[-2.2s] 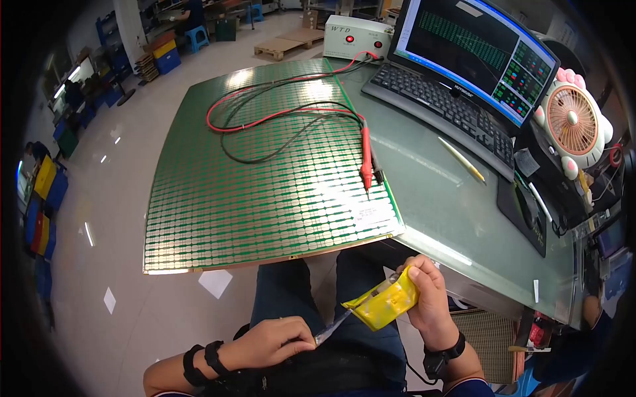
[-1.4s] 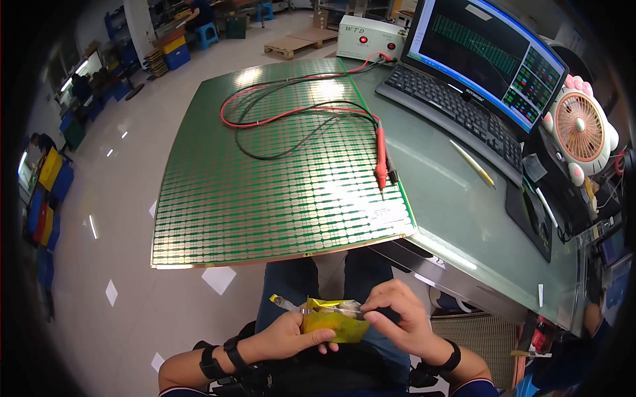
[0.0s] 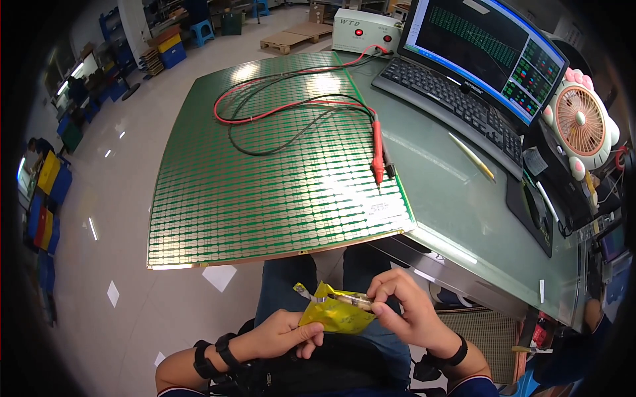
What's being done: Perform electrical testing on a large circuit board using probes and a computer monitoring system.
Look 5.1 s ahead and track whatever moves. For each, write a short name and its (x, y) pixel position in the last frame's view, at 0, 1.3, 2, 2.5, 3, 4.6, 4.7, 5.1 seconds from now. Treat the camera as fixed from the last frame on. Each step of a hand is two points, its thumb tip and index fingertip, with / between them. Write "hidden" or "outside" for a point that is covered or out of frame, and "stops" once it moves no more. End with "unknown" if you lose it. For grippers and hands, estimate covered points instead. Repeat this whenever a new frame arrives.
yellow foil pouch: (336, 312) (262, 338) (227, 343) (276, 342) (344, 343) (347, 334) (345, 333) (332, 316)
left hand: (317, 328)/(320, 341) outside outside outside/(349, 375) (309, 323)/(350, 309) (335, 307)/(346, 319) (332, 304)/(345, 317) (319, 285)/(343, 299)
right hand: (373, 309)/(378, 302) (406, 391)/(405, 373) outside outside/(398, 366) (366, 333)/(362, 322) (349, 303)/(337, 247) (353, 304)/(339, 258) (363, 303)/(355, 279)

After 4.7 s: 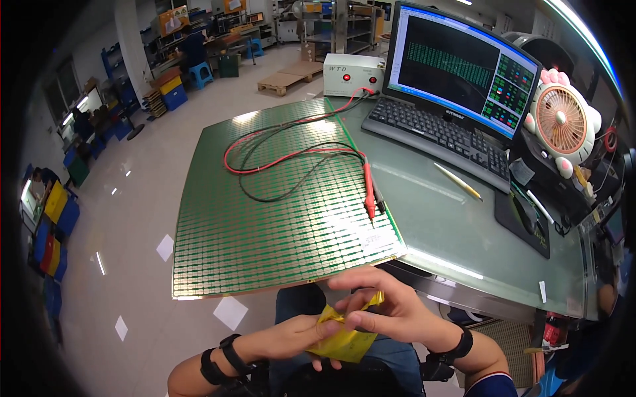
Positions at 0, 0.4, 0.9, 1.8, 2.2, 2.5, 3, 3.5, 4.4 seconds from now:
yellow foil pouch: (347, 337) (338, 323) (317, 299) (360, 37) (358, 61) stops
white pen-shaped scraper: (458, 181) (458, 181) (458, 181) (458, 181) hidden hidden hidden hidden (443, 166)
left hand: (338, 322)/(352, 335) (326, 305)/(348, 319) (290, 275)/(324, 288) (189, 231)/(219, 226) (171, 254)/(189, 250) (165, 257)/(185, 256) (163, 262)/(183, 261) outside unknown
right hand: (355, 319)/(340, 281) (365, 319)/(355, 298) (361, 328)/(344, 315) (382, 51)/(377, 43) (372, 67)/(369, 62) (375, 69)/(371, 62) (373, 64)/(372, 55) (422, 164)/(418, 157) (441, 180)/(435, 181)

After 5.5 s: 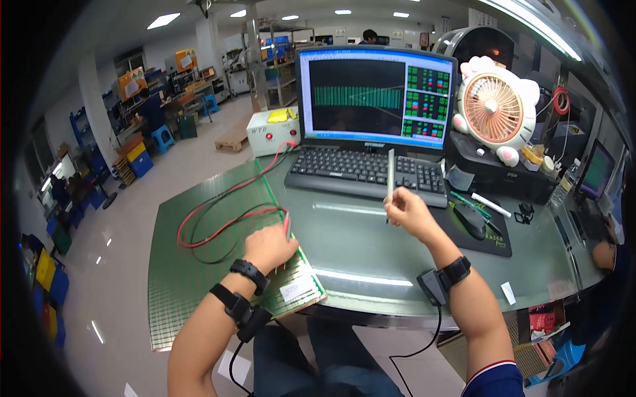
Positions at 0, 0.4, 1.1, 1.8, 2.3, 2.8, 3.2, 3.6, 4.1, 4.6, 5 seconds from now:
red test probe: (287, 227) (262, 217) (262, 217) (257, 219) (265, 227) (263, 233) (272, 225) stops
black and gray test probe: (273, 221) (266, 213) (268, 208) (273, 212) (277, 215) (273, 233) (282, 224) (282, 230) (284, 228) (281, 232) (281, 233)
white pen-shaped scraper: (391, 184) (502, 245) (548, 331) (531, 307) (479, 248) (414, 231) (411, 232) (408, 233) (415, 225) (450, 178) (435, 178)
metal desk drawer: (542, 323) (542, 323) (534, 322) (541, 305) hidden hidden hidden hidden hidden hidden hidden
left hand: (294, 240)/(279, 239) (268, 223)/(266, 227) (267, 221)/(267, 225) (267, 223)/(264, 227) (283, 226)/(283, 239) (271, 213)/(283, 232) (275, 208)/(288, 225) (276, 212)/(286, 230) stops
right hand: (387, 207)/(390, 205) (477, 220)/(467, 221) (548, 336)/(548, 334) (556, 305)/(554, 306) (458, 216)/(445, 224) (390, 213)/(381, 226) (385, 217)/(377, 229) (382, 220)/(375, 231) (388, 213)/(380, 224) (444, 165)/(443, 171) (429, 166)/(431, 170)

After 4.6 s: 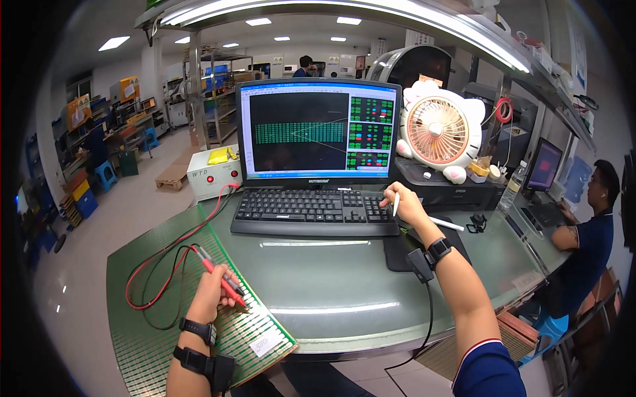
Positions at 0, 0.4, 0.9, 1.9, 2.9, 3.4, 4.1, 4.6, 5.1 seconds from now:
red test probe: (224, 283) (224, 283) (224, 283) (225, 283) (228, 282) (229, 281) (103, 373) outside outside
black and gray test probe: (232, 282) (232, 282) (232, 282) (233, 281) (236, 280) (237, 280) (109, 376) (122, 396) outside
white pen-shaped scraper: (396, 203) (380, 205) (382, 200) (384, 203) (297, 237) (298, 281) (301, 349) (296, 353) (290, 338)
large green circuit board: (186, 303) (186, 303) (186, 303) (186, 303) (186, 303) (186, 303) (180, 315) (179, 317) (176, 322)
left hand: (223, 266)/(233, 281) (223, 266)/(233, 282) (223, 267)/(234, 283) (225, 266)/(237, 283) (226, 264)/(240, 282) (227, 266)/(238, 281) (100, 352)/(110, 374) (107, 381)/outside (117, 383)/outside
right hand: (387, 192)/(387, 197) (372, 194)/(374, 197) (371, 196)/(374, 198) (382, 197)/(386, 199) (289, 228)/(290, 222) (277, 275)/(276, 270) (290, 362)/(272, 343) (292, 363)/(275, 347) (267, 343)/(258, 328)

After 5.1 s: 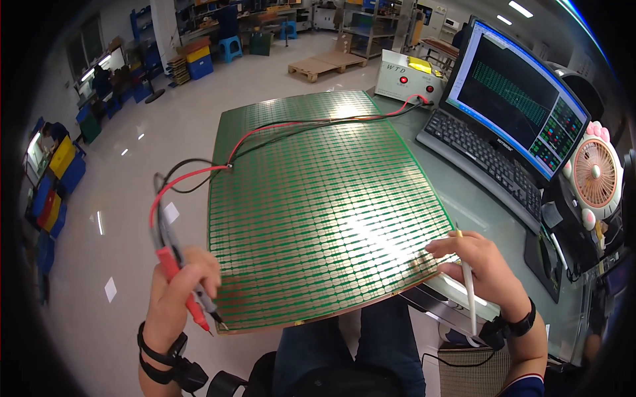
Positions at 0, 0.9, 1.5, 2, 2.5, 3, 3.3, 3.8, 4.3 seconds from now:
red test probe: (185, 292) (292, 240) (296, 243) (299, 244) (329, 256) (174, 275) (192, 301) (202, 308) (203, 309)
black and gray test probe: (199, 294) (389, 241) (385, 242) (386, 242) (378, 233) (157, 244) (168, 274) (172, 284) (172, 285)
white pen-shaped scraper: (467, 280) (432, 245) (428, 247) (428, 249) (433, 252) (399, 262) (399, 252) stops
left hand: (192, 261)/(208, 288) (323, 250)/(307, 243) (327, 255)/(310, 247) (330, 258)/(313, 248) (358, 272)/(353, 257) (172, 239)/(190, 270) (169, 268)/(204, 294) (176, 279)/(213, 298) (174, 277)/(207, 294)
right hand: (436, 274)/(437, 254) (383, 228)/(394, 231) (383, 229)/(394, 230) (382, 234)/(394, 232) (391, 223)/(379, 219) (358, 273)/(352, 268) (353, 275)/(361, 269) stops

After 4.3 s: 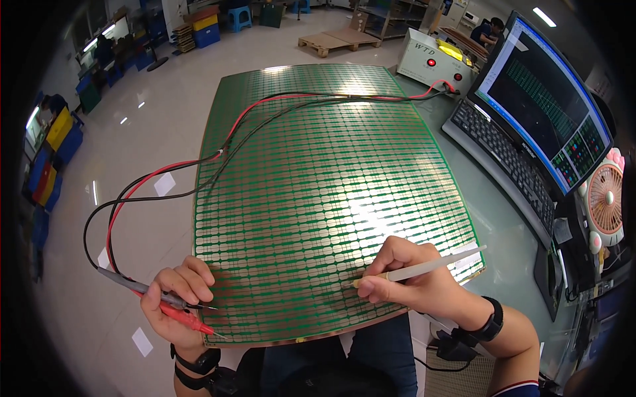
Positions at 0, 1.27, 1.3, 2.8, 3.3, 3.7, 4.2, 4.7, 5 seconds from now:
red test probe: (184, 318) (186, 315) (186, 315) (191, 313) (193, 313) (193, 313) (192, 310) (191, 299) (187, 293)
black and gray test probe: (147, 290) (149, 289) (149, 290) (152, 287) (152, 289) (151, 289) (150, 285) (166, 279) (162, 273)
white pen-shaped scraper: (420, 266) (422, 271) (422, 271) (424, 276) (422, 275) (423, 275) (426, 276) (436, 300) (554, 219)
large green circuit board: (325, 194) (326, 194) (326, 194) (324, 193) (322, 193) (321, 193) (326, 192) (363, 188) (365, 181)
left hand: (150, 279)/(188, 301) (150, 278)/(189, 299) (150, 278)/(189, 299) (157, 277)/(198, 295) (158, 278)/(198, 298) (158, 278)/(198, 298) (156, 274)/(195, 296) (159, 263)/(188, 283) (165, 261)/(189, 280)
right hand: (363, 285)/(377, 280) (363, 285)/(379, 280) (363, 285)/(379, 280) (366, 297)/(369, 282) (362, 291)/(374, 279) (363, 290)/(375, 278) (365, 290)/(377, 280) (401, 268)/(395, 276) (545, 192)/(537, 194)

